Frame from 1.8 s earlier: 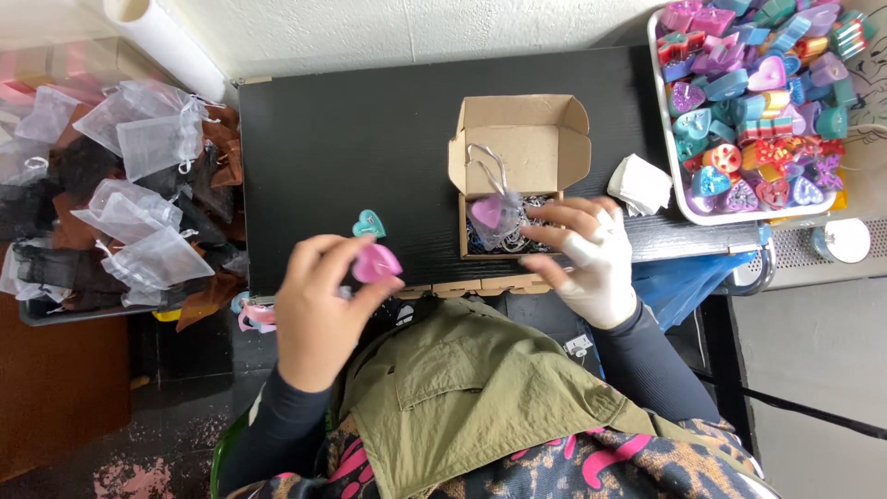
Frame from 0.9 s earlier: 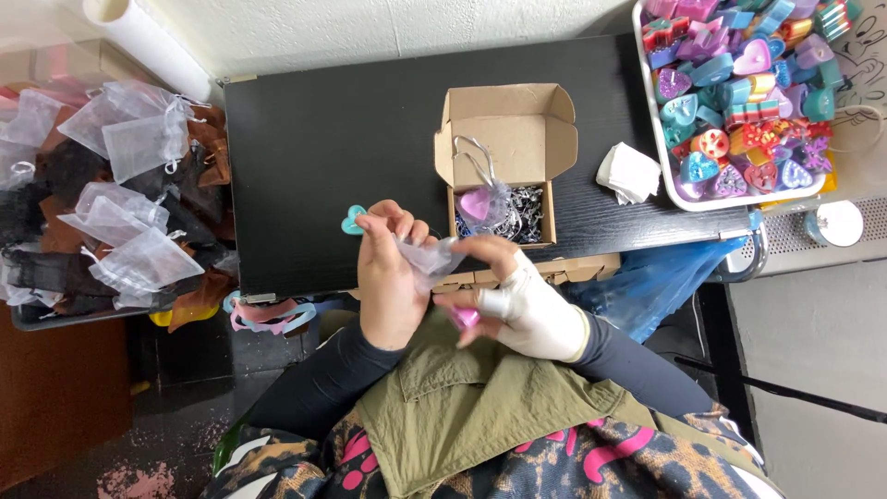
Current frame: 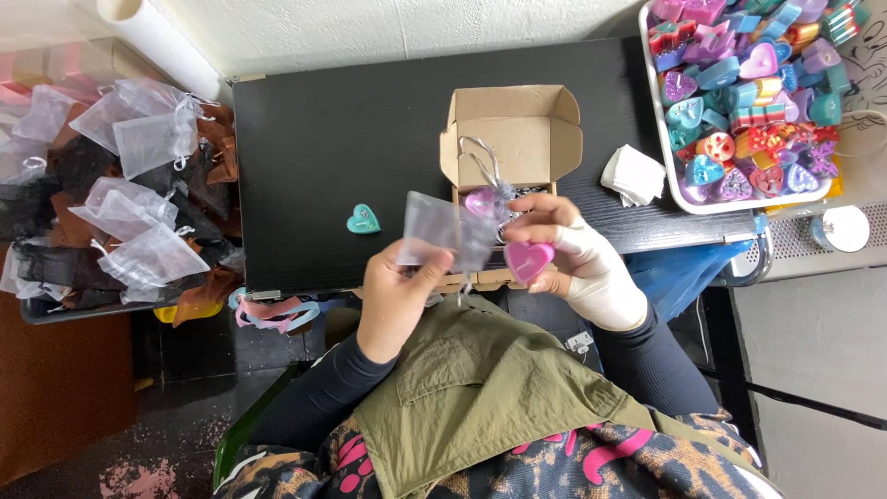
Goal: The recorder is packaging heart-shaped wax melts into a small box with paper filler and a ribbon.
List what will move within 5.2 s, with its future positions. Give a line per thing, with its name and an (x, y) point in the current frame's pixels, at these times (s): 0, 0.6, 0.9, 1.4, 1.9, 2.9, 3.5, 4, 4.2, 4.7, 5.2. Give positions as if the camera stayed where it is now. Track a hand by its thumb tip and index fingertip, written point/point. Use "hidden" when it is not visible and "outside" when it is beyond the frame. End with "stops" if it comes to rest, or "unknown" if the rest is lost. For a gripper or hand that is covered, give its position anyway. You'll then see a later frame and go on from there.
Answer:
pink heart wax melt: (528, 259) (505, 261) (497, 258) (486, 273) (476, 271) (467, 313) (486, 270) (548, 230) (542, 212) (522, 212) (523, 210)
sheer organza pouch: (446, 233) (435, 239) (439, 247) (450, 270) (466, 270) (467, 306) (493, 266) (555, 230) (548, 211) (528, 209) (530, 207)
left hand: (447, 260)/(448, 261) (427, 255)/(438, 264) (428, 264)/(448, 272) (471, 286)/(478, 274) (488, 310)/(493, 272) (424, 240)/(464, 256) (484, 293)/(488, 245) (489, 272)/(481, 241) (477, 264)/(473, 256) (476, 269)/(473, 249) (388, 234)/(360, 205)
right hand: (522, 299)/(506, 246) (487, 301)/(527, 248) (489, 300)/(519, 244) (483, 306)/(515, 256) (498, 289)/(510, 273) (513, 337)/(533, 321) (566, 268)/(574, 256) (542, 232)/(552, 225) (536, 205)/(561, 209) (515, 208)/(545, 189) (588, 215)/(613, 191)

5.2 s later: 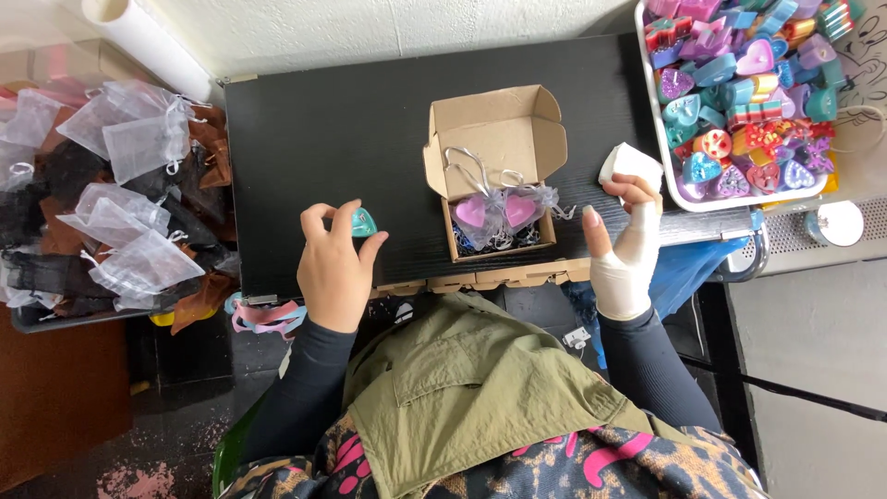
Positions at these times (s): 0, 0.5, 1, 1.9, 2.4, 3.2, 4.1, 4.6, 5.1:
teal heart wax melt: (360, 223) (481, 281) (527, 286) (515, 303) (514, 328) (505, 302) (464, 283) (457, 310) (448, 301)
sheer organza pouch: hidden hidden (431, 275) (484, 324) (452, 331) (465, 298) (459, 293) (464, 301) (459, 291)
left hand: (383, 234)/(354, 205) (484, 305)/(493, 253) (422, 242)/(437, 199) (451, 293)/(455, 297) (463, 295)/(441, 293) (473, 326)/(475, 287) (486, 327)/(472, 281) (470, 278)/(474, 277) (446, 250)/(468, 239)
right hand: (583, 212)/(608, 188) (496, 301)/(469, 229) (521, 315)/(510, 259) (529, 337)/(494, 288) (528, 373)/(489, 323) (503, 360)/(502, 278) (482, 312)/(481, 290) (494, 295)/(497, 289) (487, 286)/(493, 268)

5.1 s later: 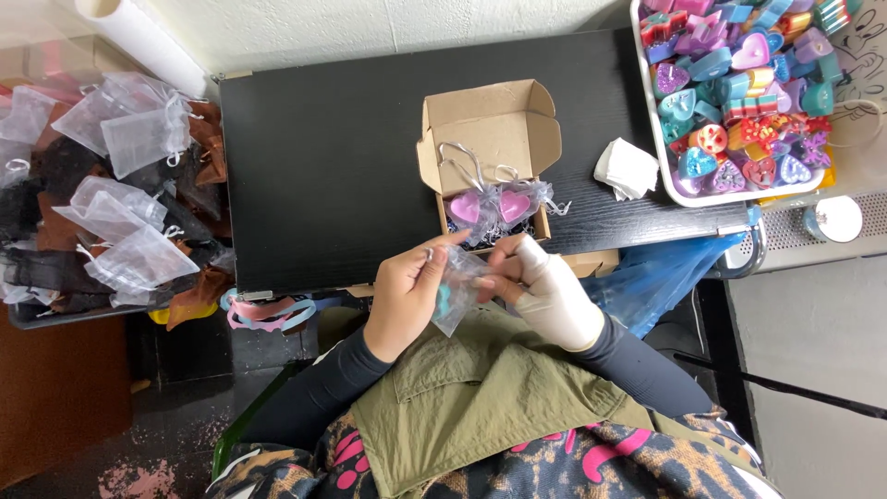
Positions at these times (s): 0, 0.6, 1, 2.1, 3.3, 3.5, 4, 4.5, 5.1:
pink heart wax melt: (514, 204) (514, 204) (514, 204) (514, 204) (496, 209) (488, 210) (493, 215) (496, 208) (496, 208)
sheer organza pouch: (521, 201) (521, 201) (521, 201) (521, 201) (499, 205) (491, 206) (496, 209) (503, 205) (503, 205)
teal heart wax melt: (445, 299) (462, 276) (500, 253) (482, 244) (476, 242) (468, 243) (475, 234) stops
sheer organza pouch: (456, 290) (471, 273) (502, 246) (477, 237) (475, 235) (466, 234) (473, 228) stops
small cardboard box: (491, 177) (491, 177) (491, 177) (491, 177) (476, 186) stops
pink heart in tied pouch: (468, 207) (468, 207) (468, 207) (468, 207) (449, 214) stops
left hand: (443, 248)/(465, 237) (446, 222)/(466, 208) (474, 242)/(470, 219) (450, 233)/(456, 211) (452, 238)/(456, 221) (445, 235)/(449, 215) (449, 240)/(467, 218) (473, 257)/(466, 226) (459, 260)/(437, 214)
right hand: (484, 285)/(490, 266) (478, 318)/(481, 247) (514, 246)/(509, 230) (482, 239)/(498, 228) (481, 239)/(495, 227) (473, 237)/(486, 224) (474, 249)/(486, 207) (502, 258)/(520, 224) (487, 263)/(496, 244)

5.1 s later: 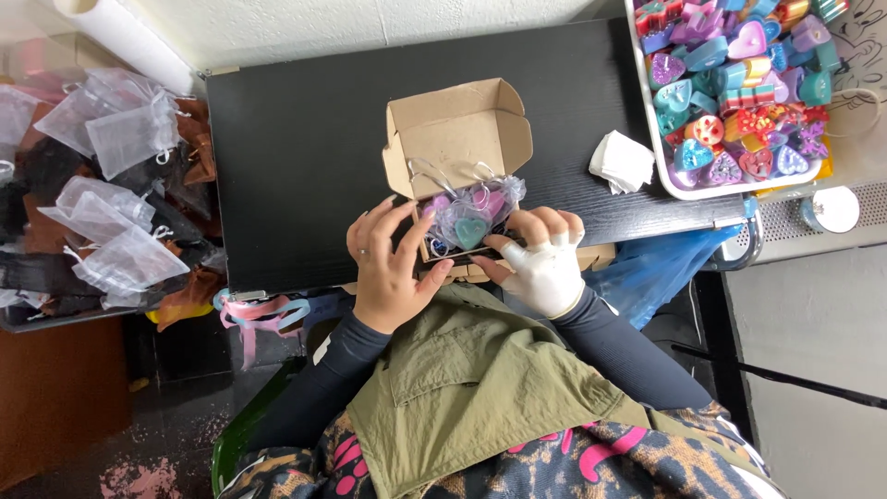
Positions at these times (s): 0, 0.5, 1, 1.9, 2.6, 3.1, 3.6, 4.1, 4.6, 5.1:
pink heart wax melt: (488, 201) (486, 199) (491, 240) hidden hidden hidden hidden hidden hidden hidden
sheer organza pouch: (496, 198) (493, 193) (495, 234) hidden hidden hidden hidden hidden hidden hidden
teal heart wax melt: (470, 229) (468, 223) (465, 255) hidden hidden hidden hidden hidden hidden hidden
sheer organza pouch: (464, 225) (463, 219) (460, 248) hidden hidden hidden hidden hidden hidden hidden
small cardboard box: (460, 180) (458, 181) (460, 219) (459, 273) (474, 261) (465, 273) (447, 233) (443, 183) (436, 179) (436, 179)
pink heart in tied pouch: (438, 211) (434, 210) (429, 243) hidden hidden hidden hidden hidden hidden hidden
left hand: (451, 258)/(428, 212) (458, 255)/(358, 175) (443, 284)/(407, 194) (425, 285)/(410, 226) (455, 295)/(405, 210) (437, 291)/(422, 238) (420, 263)/(440, 250) (332, 261)/(324, 258) (245, 322)/(225, 335) (221, 319)/(207, 329)
right hand: (480, 259)/(489, 241) (530, 221)/(533, 154) (525, 278)/(514, 209) (540, 363)/(524, 220) (504, 278)/(558, 186) (506, 295)/(524, 207) (500, 254)/(483, 254) (470, 238)/(472, 202) (476, 216)/(480, 197) (473, 217)/(475, 197)

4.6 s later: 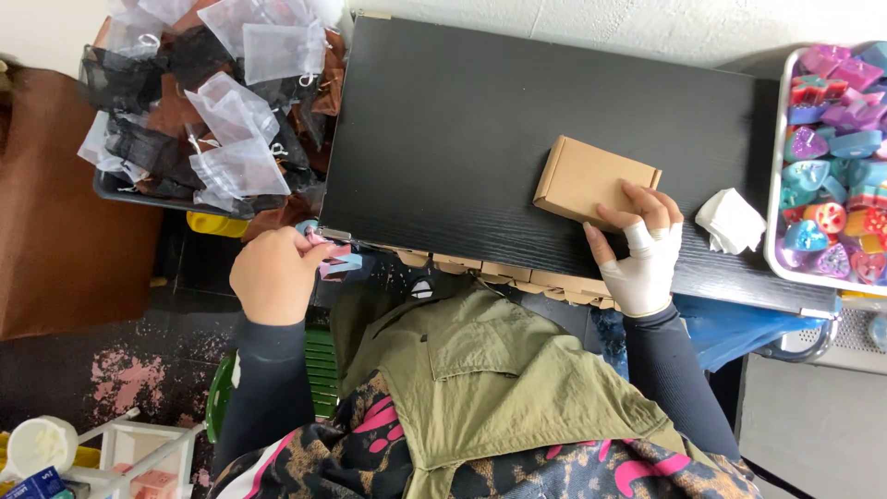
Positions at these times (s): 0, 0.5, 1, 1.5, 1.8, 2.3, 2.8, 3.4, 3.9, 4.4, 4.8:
pink satin ribbon: (322, 245) (318, 249) (311, 246) (319, 244) (306, 251) (316, 242) (324, 253) (307, 249) (315, 254) (309, 255) (313, 268)
left hand: (333, 248)/(311, 254) (313, 238)/(298, 242) (296, 226)/(286, 229) (298, 211)/(288, 200) (270, 240)/(261, 228) (294, 234)/(282, 214) (295, 237)/(271, 220) (304, 237)/(276, 220) (297, 238)/(285, 226) (320, 244)/(318, 226) (307, 278)/(284, 274)
right hand: (588, 229)/(604, 212) (585, 229)/(599, 210) (584, 228)/(598, 209) (585, 228)/(598, 209) (583, 227)/(597, 208) (584, 226)/(599, 205) (431, 270)/(418, 250) (351, 278)/(313, 252) (345, 262)/(321, 222) (330, 247)/(328, 221) (340, 257)/(329, 222)

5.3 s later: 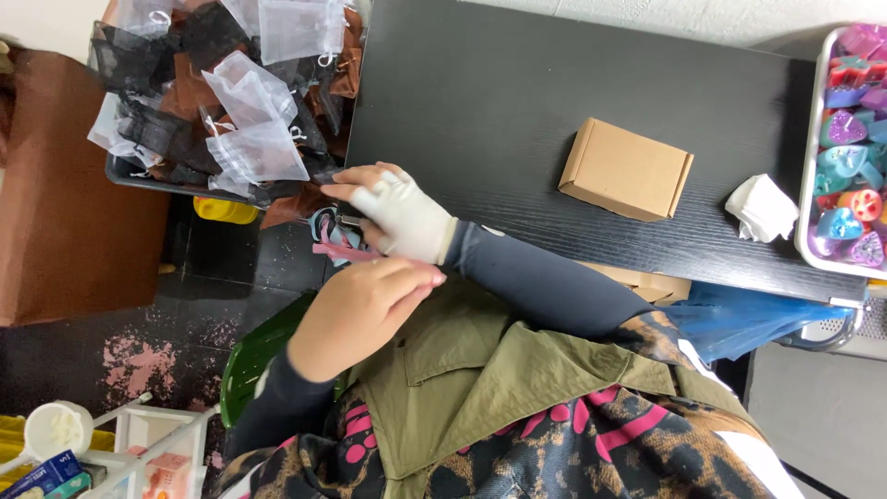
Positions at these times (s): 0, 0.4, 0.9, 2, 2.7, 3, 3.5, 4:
small cardboard box: (625, 169) (625, 169) (625, 169) (625, 169) (625, 169) (625, 169) (633, 183) (532, 244)
pink satin ribbon: (352, 254) (371, 261) (554, 264) (600, 282) (592, 304) (523, 299) (541, 280) hidden
left hand: (431, 295)/(436, 284) (481, 297)/(483, 288) (452, 248)/(454, 249) (477, 284)/(469, 263) (449, 297)/(470, 307) (454, 291)/(469, 283) (504, 240)/(535, 236) (505, 227)/(516, 215)
right hand: (375, 234)/(333, 196) (487, 310)/(455, 296) (697, 319)/(706, 317) (705, 299)/(719, 308) (757, 302)/(766, 298) (645, 264)/(689, 183) (615, 244)/(703, 173) (626, 307)/(660, 210)

